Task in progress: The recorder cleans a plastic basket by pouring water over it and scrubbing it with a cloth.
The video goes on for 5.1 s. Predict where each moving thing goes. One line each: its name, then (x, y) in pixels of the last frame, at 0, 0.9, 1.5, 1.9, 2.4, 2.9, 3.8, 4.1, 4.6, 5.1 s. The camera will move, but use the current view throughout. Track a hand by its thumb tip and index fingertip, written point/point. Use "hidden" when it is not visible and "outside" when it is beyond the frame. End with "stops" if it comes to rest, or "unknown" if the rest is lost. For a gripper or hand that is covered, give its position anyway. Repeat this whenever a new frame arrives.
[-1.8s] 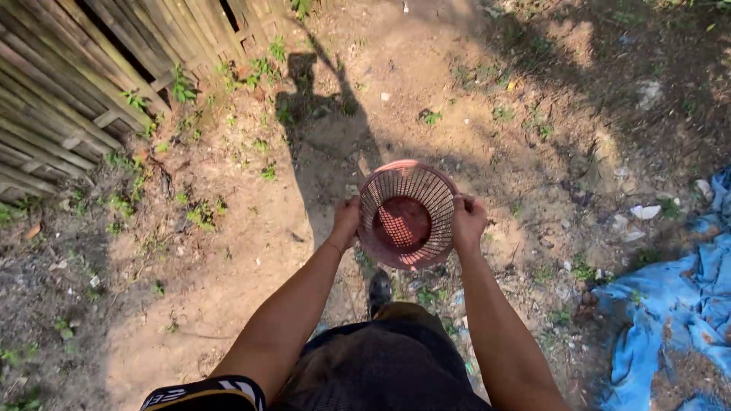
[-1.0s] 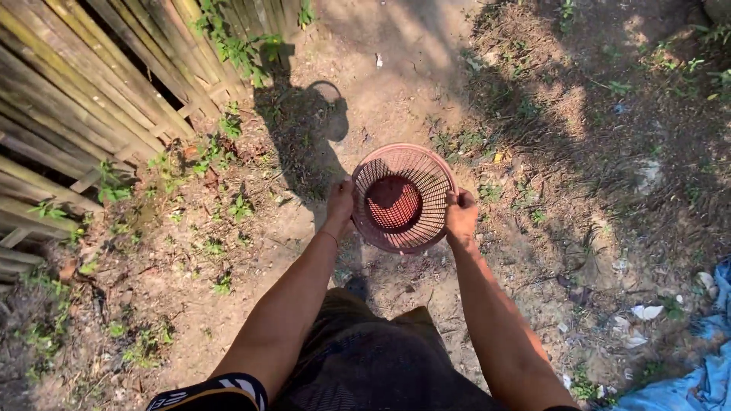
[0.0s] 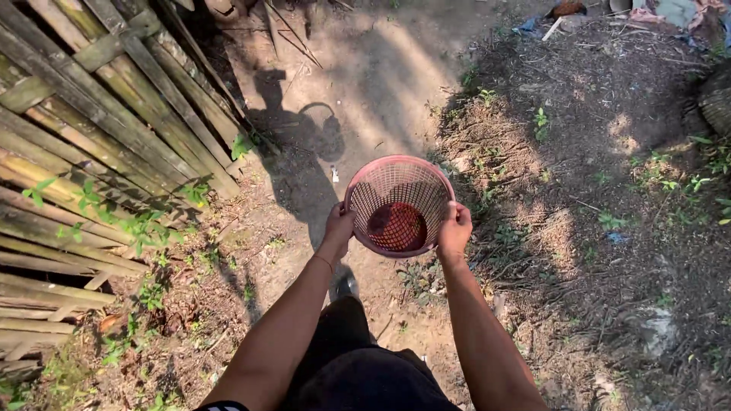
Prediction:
pink plastic basket: (399, 207) (433, 40) outside outside outside outside outside outside outside outside
left hand: (354, 209)/(352, 202) (401, 39)/(397, 39) outside outside outside outside outside outside outside outside
right hand: (452, 202)/(448, 206) (472, 41)/(468, 47) outside outside outside outside outside outside outside outside

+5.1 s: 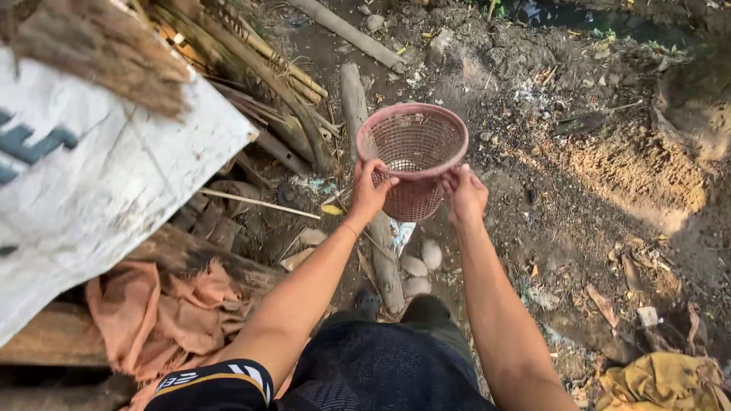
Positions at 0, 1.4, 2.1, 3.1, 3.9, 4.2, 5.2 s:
pink plastic basket: (411, 154) outside outside outside outside outside outside
left hand: (396, 180)/(381, 166) outside outside outside outside outside outside
right hand: (459, 166)/(453, 173) outside outside outside outside outside outside

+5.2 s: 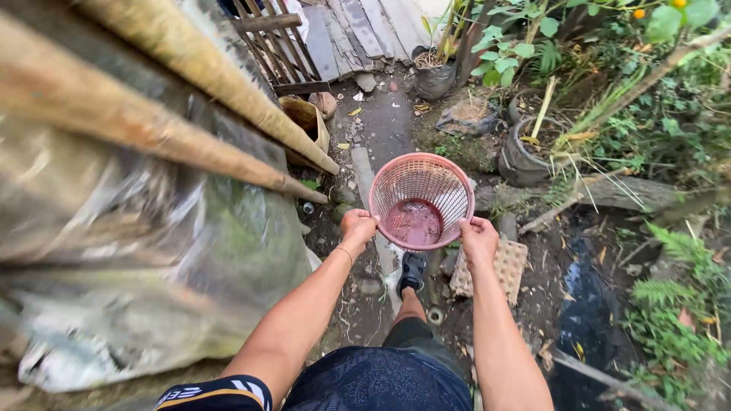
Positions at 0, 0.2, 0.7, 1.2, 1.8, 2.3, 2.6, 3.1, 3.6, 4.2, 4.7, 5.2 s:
pink plastic basket: (420, 202) (427, 161) (426, 56) outside outside outside outside outside outside outside outside outside
left hand: (378, 216)/(373, 220) (390, 175)/(386, 180) (395, 75)/(390, 76) (370, 8)/(366, 7) outside outside outside outside outside outside outside outside
right hand: (463, 221)/(467, 220) (467, 175)/(475, 177) (461, 64)/(467, 67) outside outside outside outside outside outside outside outside outside

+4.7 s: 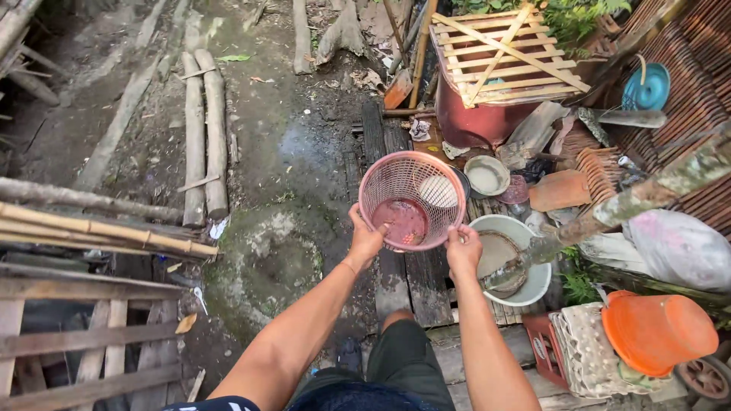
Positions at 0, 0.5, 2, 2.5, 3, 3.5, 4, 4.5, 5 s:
pink plastic basket: (411, 201) (426, 115) (422, 75) (425, 85) (429, 82) (430, 78) (426, 85) (413, 90) (406, 92)
slatted wooden lid: (505, 55) (505, 55) (505, 55) (502, 59) (510, 56) (550, 57) (562, 50) (553, 42) (553, 42)
blue plastic water dipper: hidden (490, 80) (490, 80) (490, 80) (490, 80) (490, 80) (490, 80) (488, 80) (478, 101)
left hand: (387, 225)/(363, 202) (403, 138)/(383, 115) (399, 80)/(398, 75) (402, 88)/(402, 85) (403, 85)/(404, 82) (406, 80)/(407, 78) (404, 88)/(403, 86) (393, 92)/(388, 91) (390, 95)/(380, 93)
right hand: (451, 226)/(456, 224) (460, 142)/(464, 142) (446, 95)/(456, 100) (468, 91)/(483, 87) (487, 90)/(498, 89) (543, 84)/(548, 87) (561, 60)/(573, 74) (496, 72)/(507, 69) (481, 104)/(486, 108)

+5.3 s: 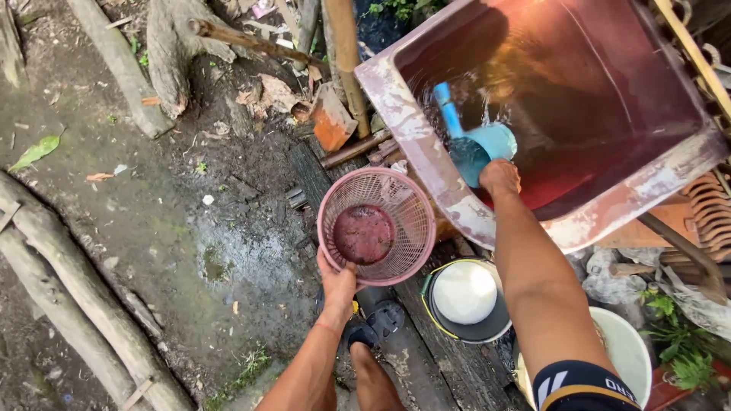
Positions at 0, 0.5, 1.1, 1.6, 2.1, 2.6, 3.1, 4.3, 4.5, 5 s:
pink plastic basket: (376, 226) (370, 207) (336, 186) (331, 198) (356, 208) (383, 205) (398, 243) outside outside outside
blue plastic water dipper: (480, 152) (487, 120) (380, 110) (326, 131) (336, 164) (344, 153) (376, 186) outside outside outside
left hand: (353, 264)/(327, 242) (344, 247)/(330, 227) (316, 222)/(299, 195) (308, 229)/(294, 203) (337, 227)/(322, 211) (352, 193)/(348, 178) (367, 232)/(363, 207) outside outside outside
right hand: (493, 169)/(500, 166) (480, 152)/(476, 152) (372, 142)/(370, 145) (327, 153)/(329, 158) (338, 175)/(338, 181) (349, 170)/(349, 179) (373, 203)/(369, 210) outside outside outside

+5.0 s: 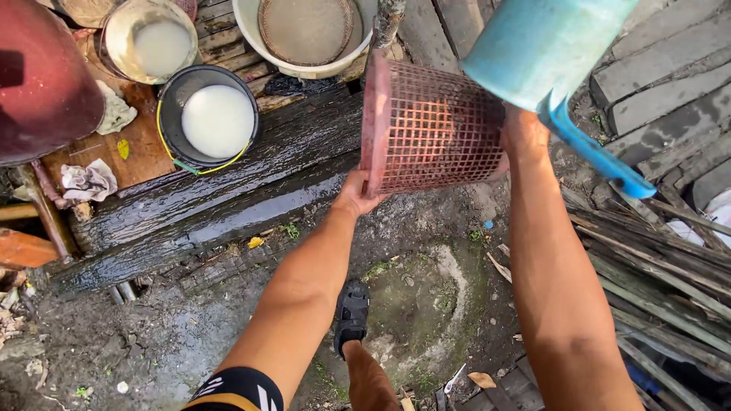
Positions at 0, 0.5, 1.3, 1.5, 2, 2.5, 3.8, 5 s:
pink plastic basket: (432, 126) (364, 163) (14, 211) outside (11, 192) (9, 188) (66, 180) (127, 223)
blue plastic water dipper: (546, 48) (439, 83) outside outside (61, 49) outside outside outside
left hand: (378, 175)/(378, 156) (327, 192)/(309, 168) outside outside outside outside (29, 222)/(16, 213) (86, 268)/(111, 256)
right hand: (538, 69)/(541, 56) (445, 122)/(438, 121) outside outside (79, 67)/(92, 60) outside outside outside

